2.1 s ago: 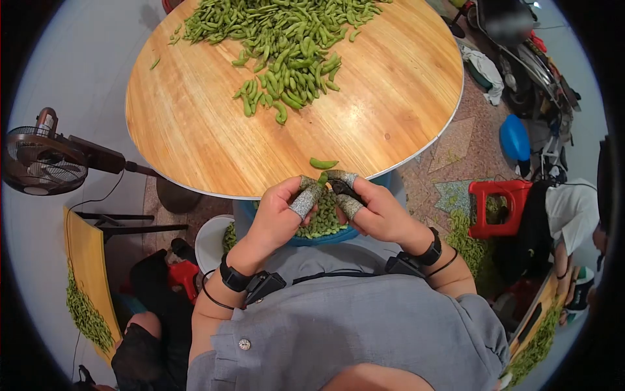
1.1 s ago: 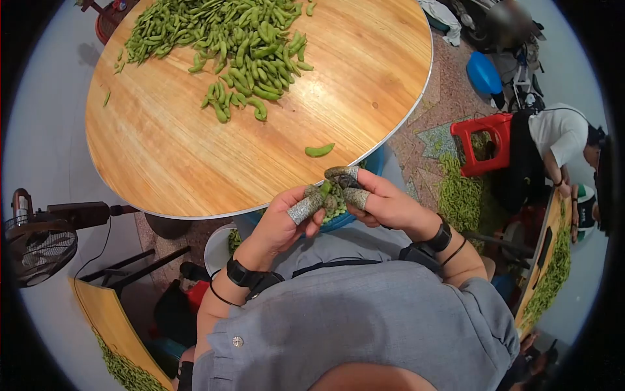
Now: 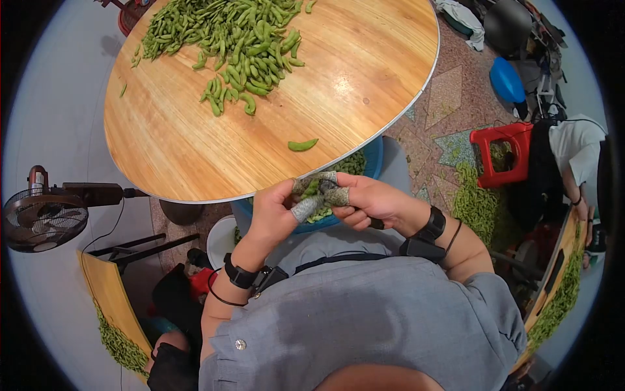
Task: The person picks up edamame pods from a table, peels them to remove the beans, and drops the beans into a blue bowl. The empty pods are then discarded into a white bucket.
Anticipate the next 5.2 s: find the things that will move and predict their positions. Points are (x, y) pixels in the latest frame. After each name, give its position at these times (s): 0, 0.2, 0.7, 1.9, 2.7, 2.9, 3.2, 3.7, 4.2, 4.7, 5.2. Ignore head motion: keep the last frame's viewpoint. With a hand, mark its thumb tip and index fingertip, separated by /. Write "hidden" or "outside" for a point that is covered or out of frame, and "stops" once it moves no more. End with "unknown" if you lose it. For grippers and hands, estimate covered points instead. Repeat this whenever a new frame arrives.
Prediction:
small black knife: (329, 186) (329, 186) (335, 195) (325, 191) (321, 191) (322, 187) (322, 195) (317, 199) (315, 196) (288, 144) (315, 166)
green edamame pod: (311, 188) (312, 185) (313, 200) (313, 207) (313, 208) (315, 207) (310, 209) (310, 214) hidden hidden hidden
green edamame pod: (303, 146) (303, 146) (303, 146) (303, 146) (303, 146) (303, 146) (303, 146) (303, 146) (303, 146) (302, 163) (302, 181)
left hand: (309, 194)/(310, 190) (309, 195)/(297, 194) (307, 216)/(317, 210) (296, 225)/(309, 217) (303, 221)/(314, 216) (300, 223)/(311, 217) (296, 219)/(306, 216) (299, 223)/(308, 223) (234, 249)/(231, 238) (254, 232)/(254, 223) (302, 200)/(309, 192)
right hand: (331, 194)/(314, 188) (328, 195)/(314, 189) (327, 202)/(328, 188) (327, 206)/(330, 189) (325, 202)/(327, 191) (327, 198)/(329, 186) (324, 206)/(328, 194) (321, 209)/(321, 197) (331, 199)/(326, 190) (294, 155)/(294, 144) (309, 181)/(301, 178)

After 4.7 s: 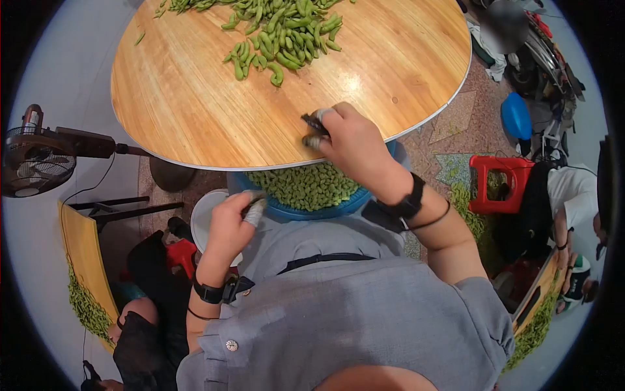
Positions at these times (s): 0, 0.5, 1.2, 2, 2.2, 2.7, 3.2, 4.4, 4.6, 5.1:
small black knife: (314, 123) (340, 151) (343, 175) (339, 180) (336, 188) (329, 179) (329, 176) (329, 181) stops
green edamame pod: (322, 146) (319, 164) (322, 176) (317, 180) (316, 189) (316, 195) (310, 184) (311, 195) (313, 197) (321, 194)
left hand: (255, 209)/(256, 200) (319, 184)/(327, 177) (317, 188)/(316, 178) (311, 189)/(307, 185) (310, 203)/(314, 199) (317, 195)/(320, 207) (304, 195)/(309, 200) (306, 192)/(304, 195) (310, 191)/(314, 199) (315, 197)/(313, 197)
right hand: (318, 135)/(321, 124) (331, 165)/(322, 160) (343, 190)/(321, 174) (337, 192)/(322, 181) (334, 199)/(323, 193) (324, 192)/(327, 187) (322, 187)/(323, 190) (324, 188)/(332, 184) (320, 189)/(318, 189) (331, 192)/(336, 180)

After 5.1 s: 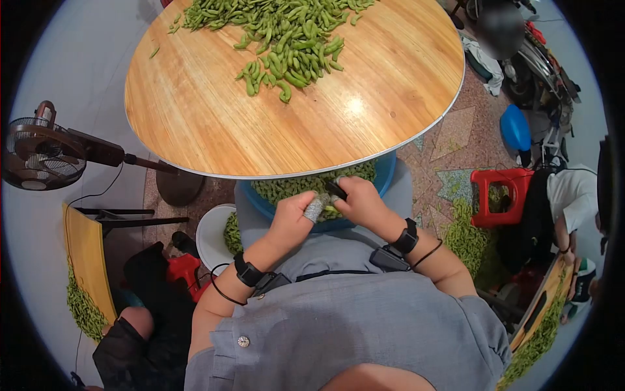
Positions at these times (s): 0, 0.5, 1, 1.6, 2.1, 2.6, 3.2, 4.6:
small black knife: (336, 190) (298, 108) (300, 105) (302, 134) (306, 164) (307, 162) (318, 165) (267, 85)
green edamame pod: hidden hidden (285, 122) (271, 157) (284, 160) (290, 165) (300, 163) hidden
left hand: (320, 204)/(318, 204) (220, 236)/(214, 234) (262, 188)/(264, 176) (272, 167)/(276, 157) (281, 174)/(285, 165) (285, 174)/(291, 177) (285, 182)/(289, 169) (238, 222)/(232, 214)
right hand: (335, 201)/(340, 190) (296, 118)/(306, 113) (288, 123)/(297, 128) (295, 146)/(299, 144) (312, 181)/(293, 158) (310, 172)/(290, 162) (318, 179)/(301, 165) (275, 93)/(283, 88)

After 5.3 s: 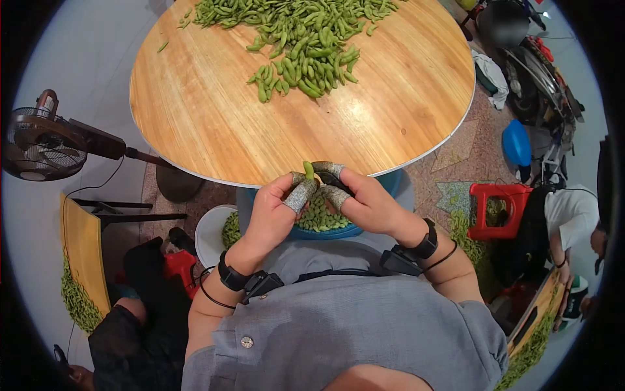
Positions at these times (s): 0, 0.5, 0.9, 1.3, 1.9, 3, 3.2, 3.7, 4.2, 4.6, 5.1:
small black knife: (331, 180) (335, 182) (337, 192) (348, 200) (343, 197) (339, 209) (345, 198) (327, 94) (337, 161) (333, 178) (336, 183)
curved green edamame pod: (310, 172) (317, 179) (317, 192) (327, 195) (328, 212) (322, 215) (322, 211) hidden hidden hidden hidden
green edamame pod: (309, 89) (309, 89) (309, 89) (309, 89) (309, 89) (309, 89) (309, 89) (309, 89) (307, 160) (311, 172) (318, 180)
left hand: (310, 191)/(316, 186) (311, 190)/(312, 183) (321, 205)/(314, 200) (319, 208)/(323, 213) (312, 229)/(321, 228) (314, 216)/(317, 218) (312, 213)/(314, 218) (218, 233)/(213, 231) (312, 174)/(320, 161) (313, 190)/(319, 183) (318, 198)/(316, 186)
right hand: (336, 196)/(319, 179) (339, 198)/(317, 178) (340, 205)/(316, 193) (355, 211)/(335, 204) (343, 211)/(349, 201) (332, 217)/(331, 205) (338, 207)/(339, 206) (323, 103)/(333, 97) (326, 173)/(322, 175) (335, 191)/(318, 172) (340, 200)/(320, 185)

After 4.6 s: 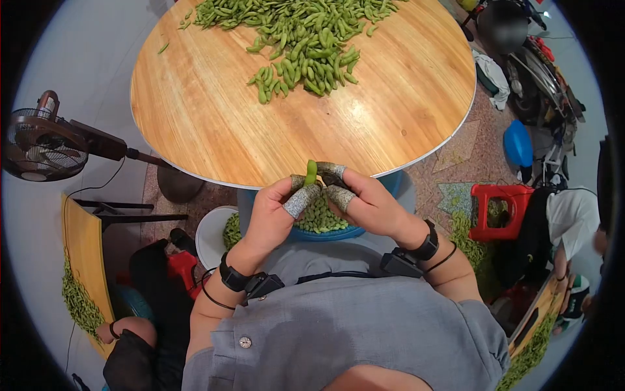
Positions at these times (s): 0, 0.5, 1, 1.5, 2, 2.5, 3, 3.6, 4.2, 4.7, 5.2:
small black knife: (332, 180) (336, 185) (343, 196) (351, 209) (334, 209) (342, 207) (346, 200) (326, 82) (331, 81) (344, 110) (357, 138)
green edamame pod: (311, 174) (318, 181) (321, 197) (330, 205) (325, 222) (319, 216) (328, 216) hidden hidden hidden hidden
green edamame pod: hidden hidden hidden hidden hidden hidden hidden hidden (317, 106) (313, 108) (335, 155)
left hand: (312, 192)/(319, 185) (318, 200)/(315, 188) (325, 210)/(320, 203) (321, 213)/(327, 221) (317, 232)/(323, 232) (306, 220)/(306, 220) (325, 220)/(329, 222) (227, 235)/(222, 231) (298, 184)/(300, 173) (308, 136)/(315, 124) (332, 174)/(338, 167)
right hand: (334, 193)/(317, 173) (340, 202)/(320, 187) (346, 212)/(325, 197) (354, 218)/(337, 210) (338, 223)/(341, 209) (340, 215)/(343, 206) (336, 207)/(333, 210) (321, 93)/(332, 88) (322, 94)/(329, 91) (327, 118)/(326, 105) (348, 151)/(339, 139)

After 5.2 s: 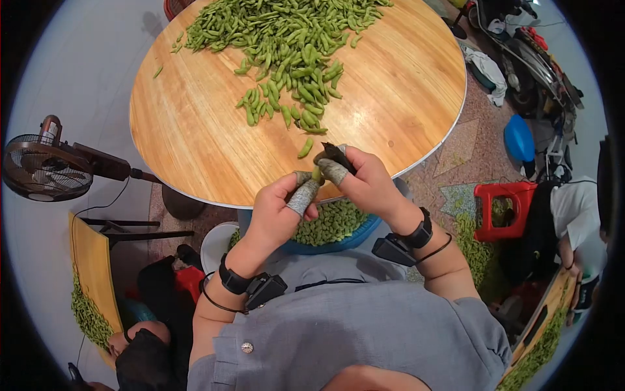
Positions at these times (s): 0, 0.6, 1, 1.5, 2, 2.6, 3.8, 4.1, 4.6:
small black knife: (337, 156) (340, 191) (343, 207) (347, 216) (331, 220) (333, 217) (299, 134) (306, 185) (318, 213)
green edamame pod: (316, 174) (318, 187) (328, 207) (326, 213) (323, 234) (317, 223) hidden hidden hidden
green edamame pod: (306, 149) (306, 149) (306, 149) (306, 149) (306, 149) (306, 149) (297, 186) (294, 196) (299, 203)
left hand: (314, 193)/(320, 186) (314, 199)/(317, 195) (322, 219)/(326, 216) (326, 226)/(328, 227) (314, 243)/(321, 245) (313, 233)/(317, 238) (229, 252)/(223, 248) (288, 224)/(289, 218) (296, 223)/(301, 219)
right hand: (328, 169)/(320, 159) (337, 203)/(318, 177) (347, 222)/(324, 208) (352, 232)/(333, 219) (332, 234)/(333, 219) (321, 227)/(322, 229) (301, 151)/(313, 146) (295, 200)/(298, 196) (320, 224)/(301, 206)

